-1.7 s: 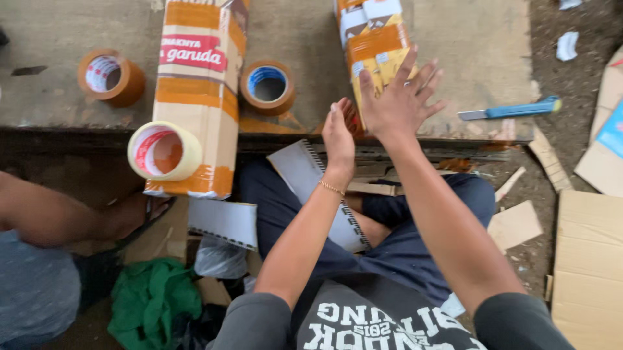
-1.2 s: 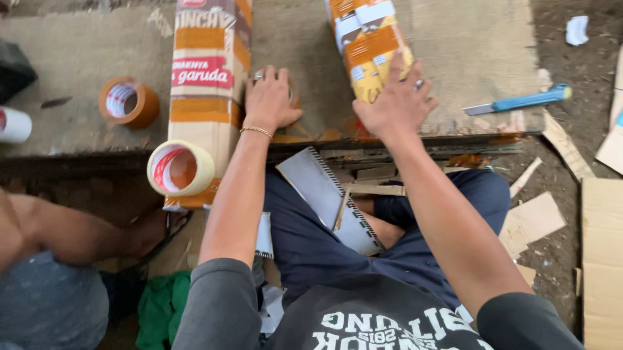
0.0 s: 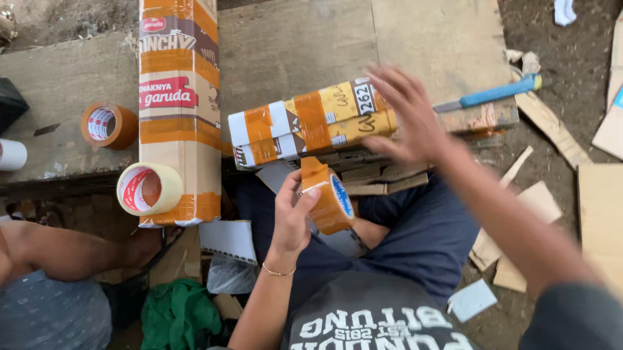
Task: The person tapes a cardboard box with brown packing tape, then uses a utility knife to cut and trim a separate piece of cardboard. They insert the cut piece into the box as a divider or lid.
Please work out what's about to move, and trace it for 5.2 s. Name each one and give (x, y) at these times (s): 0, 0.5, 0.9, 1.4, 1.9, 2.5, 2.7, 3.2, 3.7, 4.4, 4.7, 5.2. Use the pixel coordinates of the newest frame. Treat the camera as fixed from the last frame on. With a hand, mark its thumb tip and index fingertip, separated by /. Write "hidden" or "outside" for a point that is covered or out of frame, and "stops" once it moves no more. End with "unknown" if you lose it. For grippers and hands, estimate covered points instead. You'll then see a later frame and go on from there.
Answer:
brown tape roll with blue core: (328, 199) (388, 185) (397, 189) (393, 190) (390, 137) (391, 131) (389, 129) (392, 132) (395, 133) (383, 148) (384, 144) (386, 152)
left hand: (315, 190)/(314, 170) (396, 153)/(389, 155) (395, 137)/(386, 135) (377, 94)/(363, 89) (376, 65)/(363, 63) (377, 67)/(364, 65) (378, 71)/(367, 73) (372, 52)/(358, 62) (344, 21)/(323, 8) (348, 158)/(355, 82) (353, 156)/(354, 77) (356, 147)/(350, 74)
right hand: (363, 144)/(370, 75) (384, 212)/(401, 184) (383, 224)/(408, 190) (381, 196)/(405, 179) (383, 148)/(403, 122) (379, 135)/(397, 112) (380, 135)/(399, 112) (381, 138)/(399, 115) (384, 139)/(403, 117) (390, 136)/(373, 139) (392, 132)/(376, 139) (403, 134)/(381, 147)

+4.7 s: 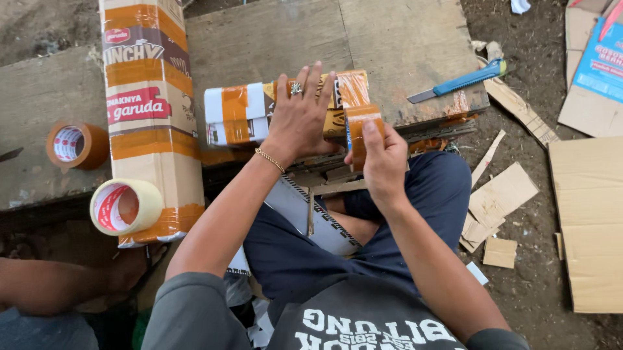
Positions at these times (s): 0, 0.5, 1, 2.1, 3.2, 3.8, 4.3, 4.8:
small taped yellow and white cardboard box: (285, 110) (286, 112) (287, 112) (288, 124) (284, 118) (283, 101) stops
brown tape roll with blue core: (364, 136) (366, 143) (365, 179) (368, 122) (362, 170) (352, 77) (359, 128) (356, 163)
left hand: (335, 151)/(328, 72) (338, 143)/(324, 69) (340, 136)/(323, 71) (340, 111)/(322, 59) (334, 144)/(325, 72) (326, 83)/(313, 41) (322, 129)/(311, 54) (321, 127)/(314, 56)
right hand: (370, 122)/(356, 131) (381, 123)/(361, 138) (372, 157)/(359, 167) (369, 86)/(355, 105) (366, 152)/(358, 157) (355, 74)/(354, 72) (369, 102)/(357, 110) (361, 142)/(355, 149)

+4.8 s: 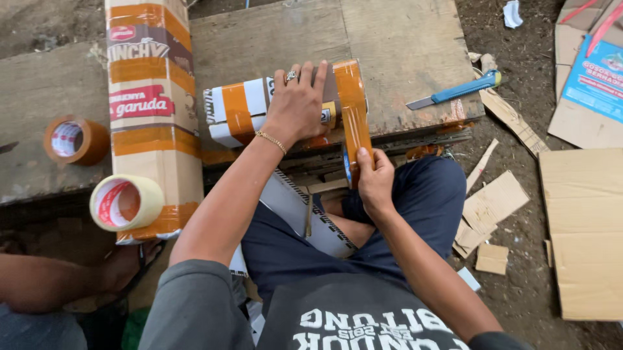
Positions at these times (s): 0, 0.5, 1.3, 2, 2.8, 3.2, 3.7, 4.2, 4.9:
small taped yellow and white cardboard box: (284, 104) (281, 124) (280, 111) (282, 118) (280, 108) (279, 111) (280, 109) (283, 117) (276, 114)
brown tape roll with blue core: (357, 165) (357, 127) (354, 162) (363, 154) (353, 124) (358, 164) (356, 172) (350, 107) (350, 152)
left hand: (324, 130)/(321, 60) (326, 119)/(321, 95) (333, 135)/(310, 68) (335, 130)/(318, 84) (328, 128)/(315, 60) (331, 136)/(317, 65) (330, 138)/(318, 67) (325, 101)/(303, 61) (322, 134)/(315, 66)
right hand: (363, 145)/(357, 152) (365, 109)/(357, 112) (363, 134)/(355, 141) (368, 131)/(359, 140) (359, 110)/(349, 115) (365, 137)/(355, 144) (360, 153)/(355, 164) (353, 81)/(351, 89) (359, 125)/(348, 132)

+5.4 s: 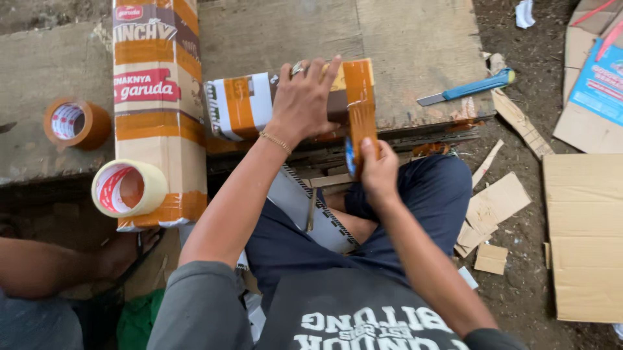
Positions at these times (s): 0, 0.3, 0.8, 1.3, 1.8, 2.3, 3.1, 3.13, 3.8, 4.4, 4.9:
small taped yellow and white cardboard box: (287, 100) (287, 99) (288, 106) (292, 103) (292, 103) (292, 103) (290, 109) (290, 109) (448, 55) (459, 121) (456, 110)
brown tape roll with blue core: (360, 156) (363, 150) (365, 154) (367, 150) (373, 162) (370, 162) (335, 190) (331, 192) (285, 210) (294, 209) (295, 207)
blue utility knife: (468, 88) (468, 88) (468, 88) (440, 87) (454, 91) (453, 83) (445, 62) stops
left hand: (336, 129)/(335, 56) (335, 126)/(344, 50) (327, 113)/(390, 88) (371, 146)/(344, 133) (369, 144)/(345, 124) (367, 143)/(368, 135) (340, 172)/(345, 168) (335, 172)/(340, 167) (280, 192)/(283, 186) (286, 192)/(289, 189) (291, 190)/(294, 184)
right hand: (366, 133)/(359, 140) (368, 132)/(362, 139) (449, 112)/(446, 84) (447, 89)/(439, 79) (421, 103)/(409, 102) (433, 93)/(417, 90) (356, 131)/(340, 71) (354, 131)/(342, 72) (393, 132)/(427, 94) (397, 135)/(409, 113) (395, 141)/(412, 115)

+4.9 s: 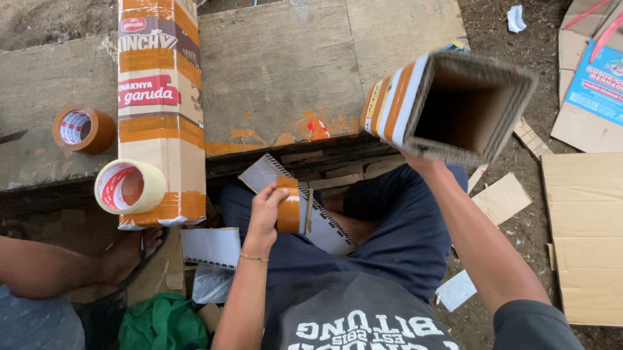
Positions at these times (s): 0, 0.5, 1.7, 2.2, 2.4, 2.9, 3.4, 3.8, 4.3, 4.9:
small taped yellow and white cardboard box: (443, 107) (436, 51) (316, 50) (333, 56) (333, 55) (334, 49) (330, 55) (327, 60) (328, 64) (323, 69)
brown tape roll with blue core: (289, 205) (248, 88) (234, 87) stops
blue utility knife: (452, 47) (452, 47) (452, 47) (427, 64) (420, 72) (413, 37) (418, 78) (404, 90) (402, 103) (430, 127)
left hand: (285, 188)/(288, 183) (271, 104)/(276, 80) (297, 70)/(294, 25) (285, 42)/(305, 24) (284, 42)/(305, 23) (360, 59)/(344, 18) (343, 48)/(335, 40) (347, 65)/(341, 39) (337, 69)/(340, 52) (327, 54)/(316, 59)
right hand: (385, 138)/(401, 113) (389, 134)/(404, 113) (435, 92)/(431, 75) (427, 86)/(419, 59) (430, 81)/(429, 72) (408, 65)/(408, 65) (417, 97)/(402, 124) (388, 126)/(382, 103) (388, 135)/(394, 99) (422, 153)/(426, 114)

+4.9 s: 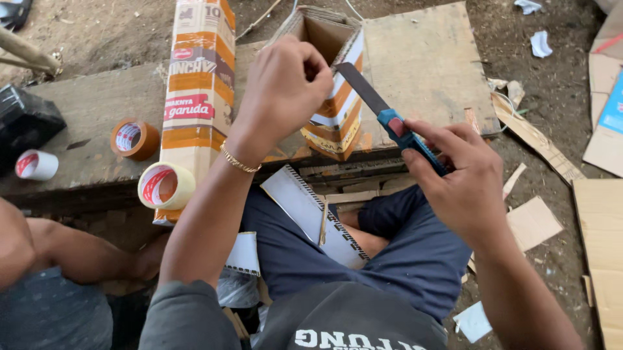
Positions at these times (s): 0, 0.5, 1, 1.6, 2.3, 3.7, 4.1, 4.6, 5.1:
small taped yellow and white cardboard box: (329, 86) (329, 82) (327, 78) (334, 79) (335, 84) (337, 88) (339, 91) (337, 96) (340, 98)
blue utility knife: (392, 122) (413, 110) (408, 100) (375, 93) (382, 85) (427, 92) (409, 106) (404, 115) (408, 116)
left hand: (327, 72)/(320, 76) (330, 74)/(324, 78) (334, 72)/(329, 74) (337, 72)/(332, 71) (333, 78)/(329, 76) (330, 46)/(332, 45) (331, 76)/(330, 71) (326, 74)/(322, 76) (331, 75)/(329, 71)
right hand: (408, 155)/(410, 121) (431, 136)/(424, 102) (428, 124)/(417, 95) (394, 118)/(385, 88) (408, 105)/(391, 82) (445, 123)/(449, 88) (425, 135)/(430, 100) (425, 143)/(424, 111) (438, 142)/(434, 114)

